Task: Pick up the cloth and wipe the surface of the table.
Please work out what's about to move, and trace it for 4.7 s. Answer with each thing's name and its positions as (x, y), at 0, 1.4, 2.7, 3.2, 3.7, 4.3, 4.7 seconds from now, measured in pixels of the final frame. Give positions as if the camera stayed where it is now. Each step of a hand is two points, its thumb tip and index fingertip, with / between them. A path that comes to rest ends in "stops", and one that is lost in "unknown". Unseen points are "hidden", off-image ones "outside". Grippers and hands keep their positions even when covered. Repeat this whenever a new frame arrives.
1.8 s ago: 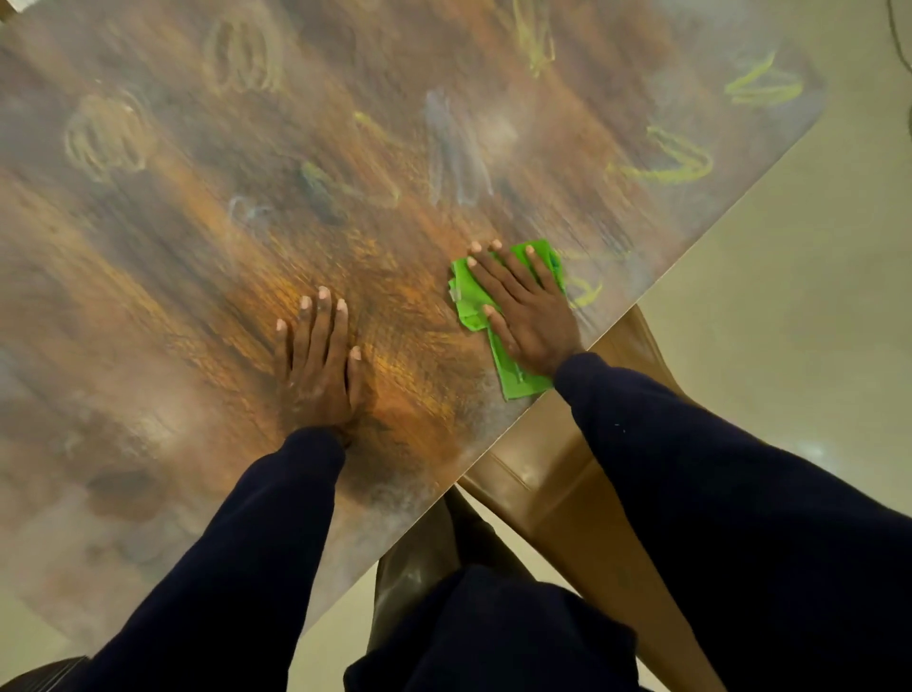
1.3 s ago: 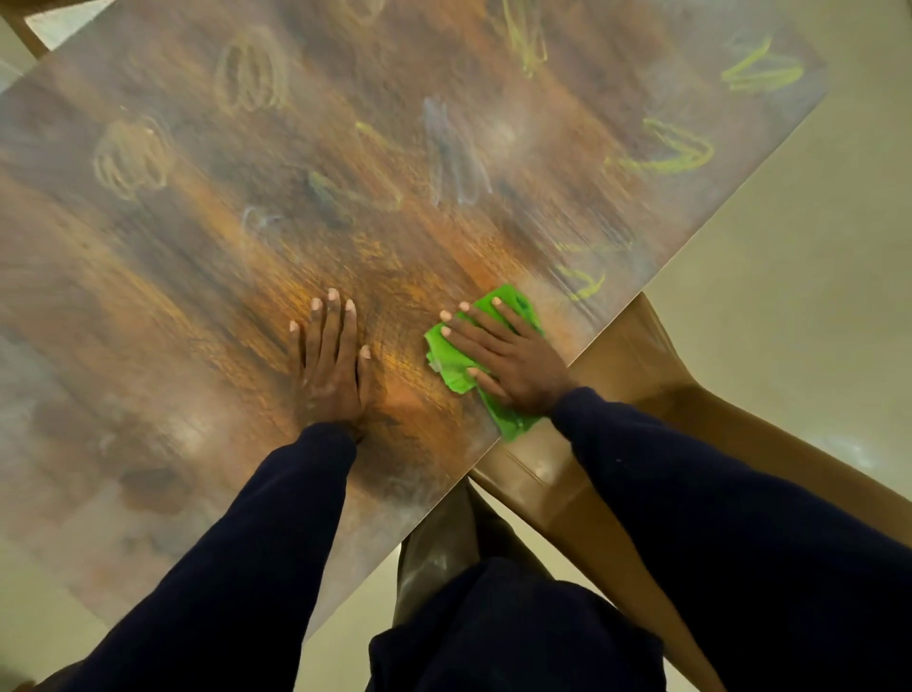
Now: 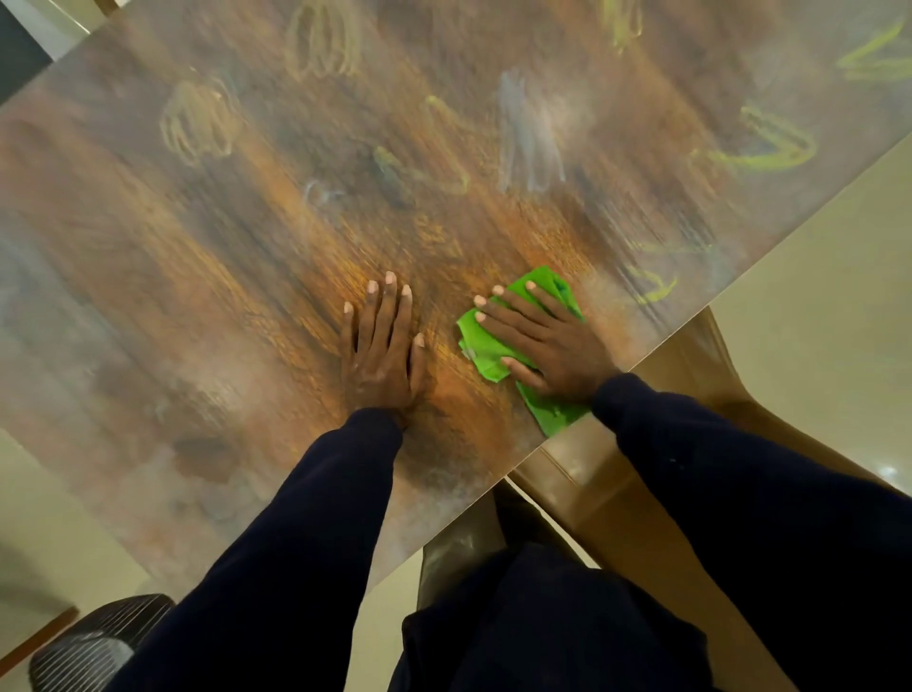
green cleaning cloth: (527, 342) (606, 321) (537, 355) (548, 318) (457, 433) (408, 481) (378, 437)
left hand: (406, 331)/(392, 288) (463, 269)/(456, 217) (465, 263)/(459, 215) (396, 333)/(387, 295) (288, 457)/(273, 417) (273, 471)/(271, 424) (268, 471)/(268, 423)
right hand: (499, 348)/(483, 304) (577, 331)/(570, 281) (506, 350)/(517, 298) (515, 304)/(536, 253) (429, 437)/(414, 390) (386, 481)/(374, 433) (340, 434)/(360, 383)

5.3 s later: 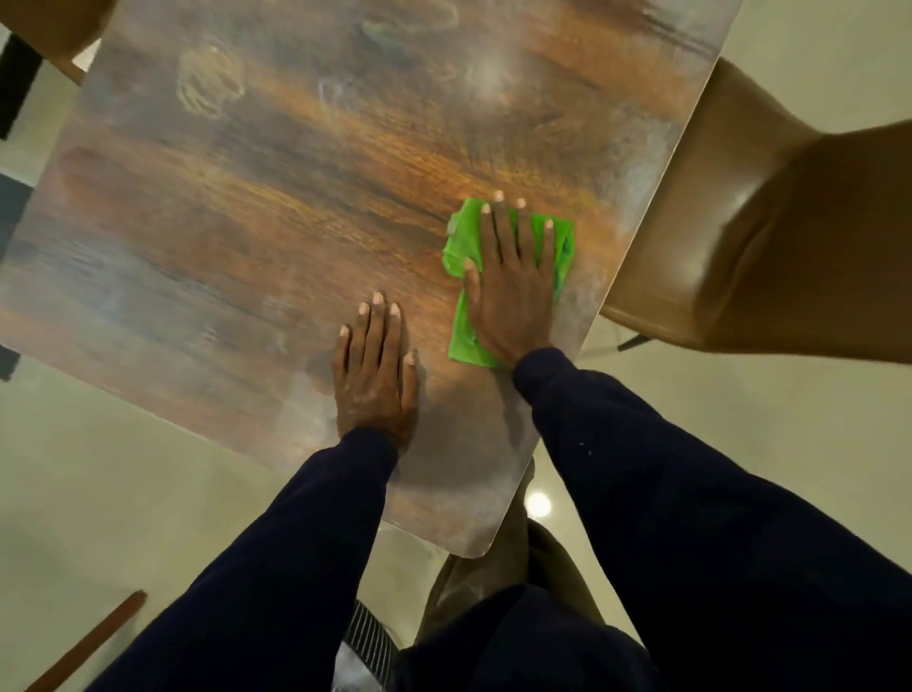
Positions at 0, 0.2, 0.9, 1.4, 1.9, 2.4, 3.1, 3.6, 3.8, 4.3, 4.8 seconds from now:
green cleaning cloth: (507, 275) (483, 398) (470, 418) (542, 313) (562, 286) (529, 359) (564, 244) (638, 123) (611, 61) (643, 69) (609, 157)
left hand: (399, 353)/(383, 305) (399, 354)/(384, 307) (395, 358)/(387, 314) (401, 357)/(387, 313) (404, 358)/(389, 310) (402, 359)/(387, 311) (434, 265)/(412, 223) (479, 150)/(452, 112) stops
right hand: (465, 274)/(486, 218) (462, 390)/(466, 334) (444, 400)/(458, 350) (501, 300)/(532, 249) (529, 269)/(544, 216) (506, 343)/(498, 289) (531, 235)/(531, 178) (602, 105)/(607, 46) (573, 51)/outside (606, 63)/(604, 4) (583, 153)/(561, 107)

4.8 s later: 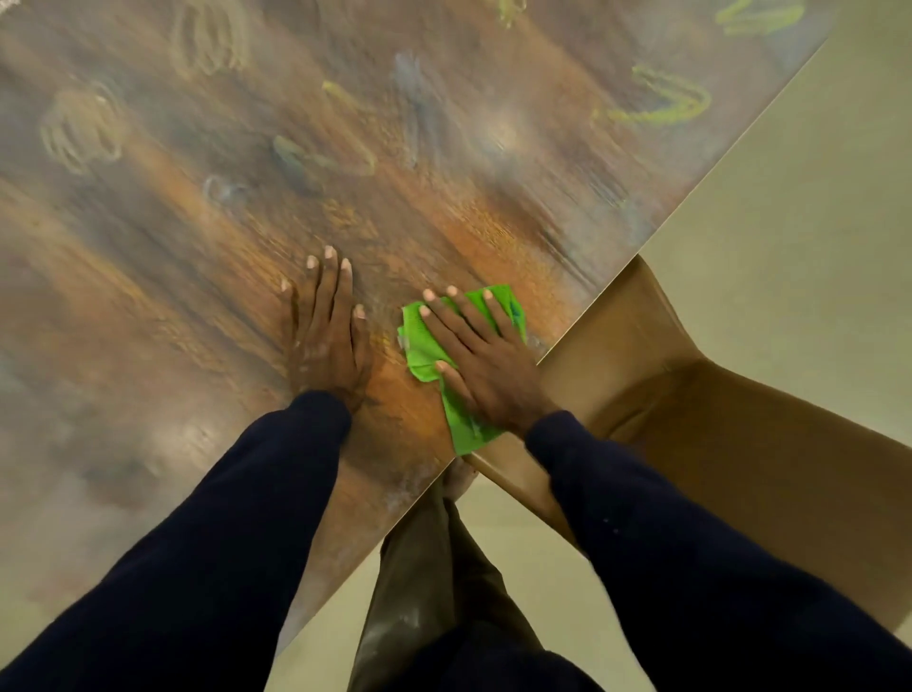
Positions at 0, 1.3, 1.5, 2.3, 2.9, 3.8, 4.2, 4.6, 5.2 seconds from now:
green cleaning cloth: (467, 360) (400, 279) (452, 227) (321, 191) (341, 189) (475, 205) (582, 237) (521, 272) (522, 239)
left hand: (345, 307)/(330, 261) (311, 302)/(283, 269) (314, 299)/(284, 265) (185, 350)/(148, 315) (181, 349)/(145, 315) (351, 269)/(328, 227) (415, 258)/(398, 210) (427, 264)/(414, 215) (419, 260)/(411, 212)
right hand: (443, 348)/(440, 295) (372, 283)/(347, 232) (420, 221)/(404, 167) (279, 179)/(271, 121) (304, 182)/(285, 127) (438, 201)/(448, 149) (558, 206)/(580, 158) (499, 262)/(506, 207) (492, 239)/(501, 181)

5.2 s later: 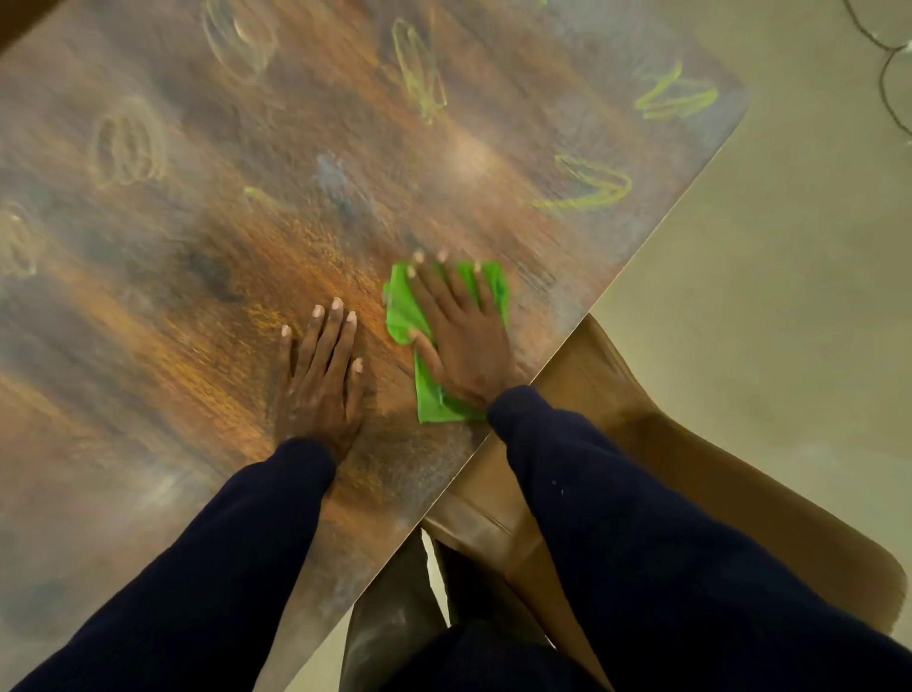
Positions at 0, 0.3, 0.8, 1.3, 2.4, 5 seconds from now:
green cleaning cloth: (449, 332) (524, 297) (481, 358) (456, 355) (425, 555) (828, 175)
left hand: (346, 359)/(336, 312) (346, 356)/(334, 309) (345, 357)/(336, 310) (346, 356)/(337, 310) (306, 629)/(301, 548) unknown
right hand: (419, 335)/(426, 277) (495, 280)/(505, 231) (455, 344)/(452, 291) (427, 346)/(428, 294) (460, 548)/(427, 502) (800, 155)/(774, 159)

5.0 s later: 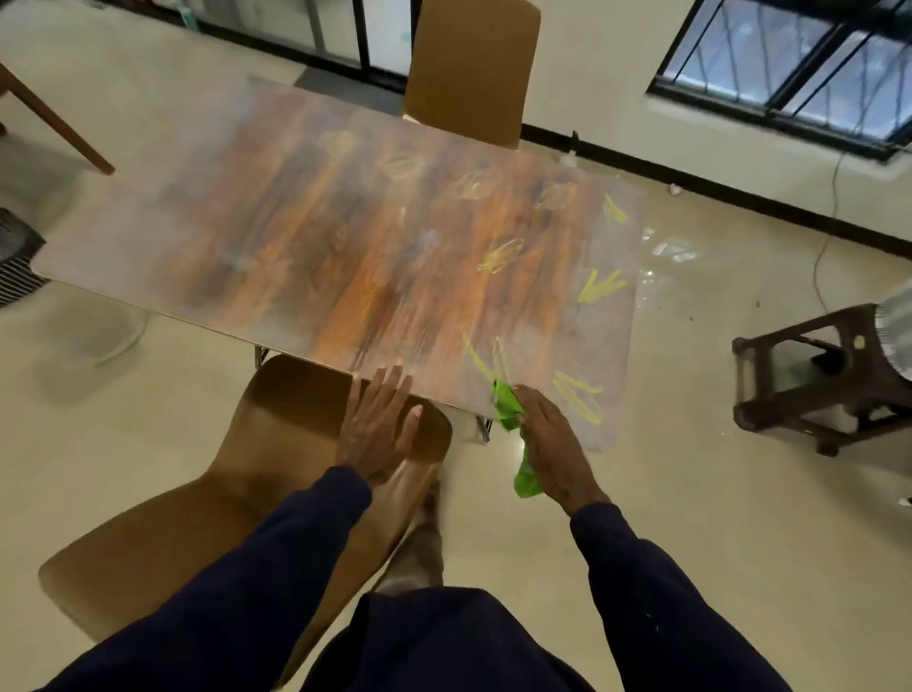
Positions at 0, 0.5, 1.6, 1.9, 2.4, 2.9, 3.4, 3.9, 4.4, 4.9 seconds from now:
green cleaning cloth: (519, 432) (473, 346) (445, 264) (395, 257) (405, 229) (433, 314) (399, 329) (410, 307) (449, 346) (433, 363)
right hand: (514, 402)/(503, 387) (469, 340)/(471, 319) (424, 259)/(427, 237) (380, 259)/(379, 236) (387, 234)/(387, 214) (422, 316)/(413, 293) (387, 334)/(387, 313) (396, 302)/(396, 281) (434, 337)/(429, 314) (415, 370)/(407, 344)

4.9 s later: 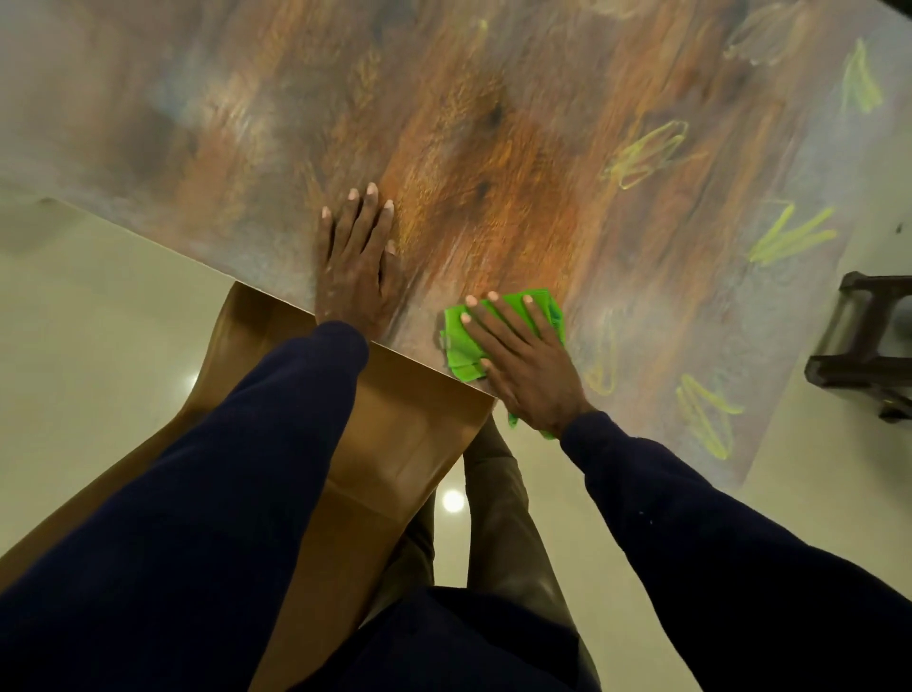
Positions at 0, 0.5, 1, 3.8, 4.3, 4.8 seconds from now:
green cleaning cloth: (507, 350) (395, 262) (394, 245) hidden hidden (629, 373)
left hand: (383, 239)/(381, 198) (261, 275)/(236, 233) (224, 290)/(192, 250) unknown
right hand: (479, 357)/(469, 308) (364, 265)/(355, 215) (364, 245)/(344, 199) unknown

